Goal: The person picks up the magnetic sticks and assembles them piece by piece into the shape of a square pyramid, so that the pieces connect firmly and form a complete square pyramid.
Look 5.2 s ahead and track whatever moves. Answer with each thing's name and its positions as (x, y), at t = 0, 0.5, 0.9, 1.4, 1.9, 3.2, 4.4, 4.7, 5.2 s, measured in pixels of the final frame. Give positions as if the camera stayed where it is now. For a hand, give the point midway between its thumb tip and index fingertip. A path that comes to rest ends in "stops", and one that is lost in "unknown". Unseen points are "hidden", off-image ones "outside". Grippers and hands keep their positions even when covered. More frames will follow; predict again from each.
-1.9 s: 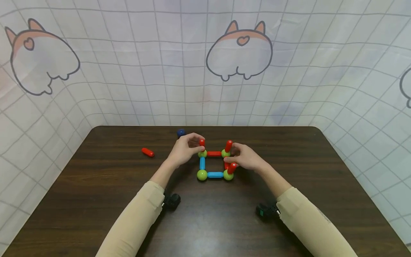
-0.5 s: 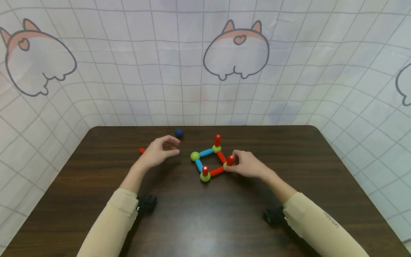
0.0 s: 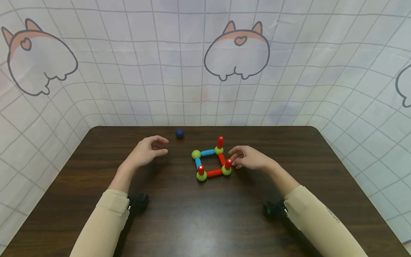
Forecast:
red magnetic stick: (145, 152) (145, 152) (147, 153) (152, 154) (159, 149) (183, 146) (198, 146) stops
left hand: (169, 146) (154, 148) (151, 151) (154, 154) (162, 148) (185, 144) (200, 144) (195, 145) (196, 167)
right hand: (229, 157) (221, 150) (222, 153) (223, 153) (222, 154) (221, 155) (222, 154) (226, 156) (229, 165)

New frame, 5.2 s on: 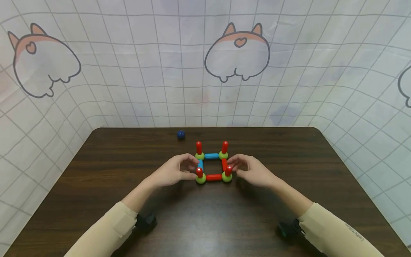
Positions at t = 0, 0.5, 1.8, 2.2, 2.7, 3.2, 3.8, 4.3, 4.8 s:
left hand: (197, 168) (202, 173) (206, 168) (207, 168) (207, 167) (197, 156) (199, 148) (200, 150) (203, 153)
right hand: (230, 166) (225, 170) (219, 167) (218, 167) (217, 166) (224, 157) (222, 149) (220, 149) (219, 152)

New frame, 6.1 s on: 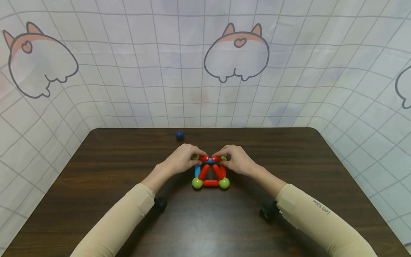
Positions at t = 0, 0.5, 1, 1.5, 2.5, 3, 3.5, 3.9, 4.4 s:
dark blue magnetic ball: (180, 135) (180, 135) (180, 135) (180, 136) (179, 137) (181, 141) (183, 144) (188, 146) (195, 147)
left hand: (204, 159) (203, 158) (190, 146) (181, 136) (183, 135) (184, 140) (186, 142) (191, 144) (197, 147)
right hand: (215, 159) (217, 159) (224, 157) (222, 160) stops

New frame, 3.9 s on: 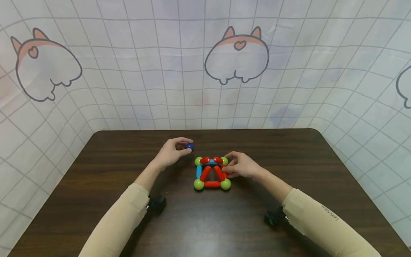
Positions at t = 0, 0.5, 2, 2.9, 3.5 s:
dark blue magnetic ball: (189, 147) (196, 149) (211, 160) stops
left hand: (192, 146) (199, 148) (214, 159) stops

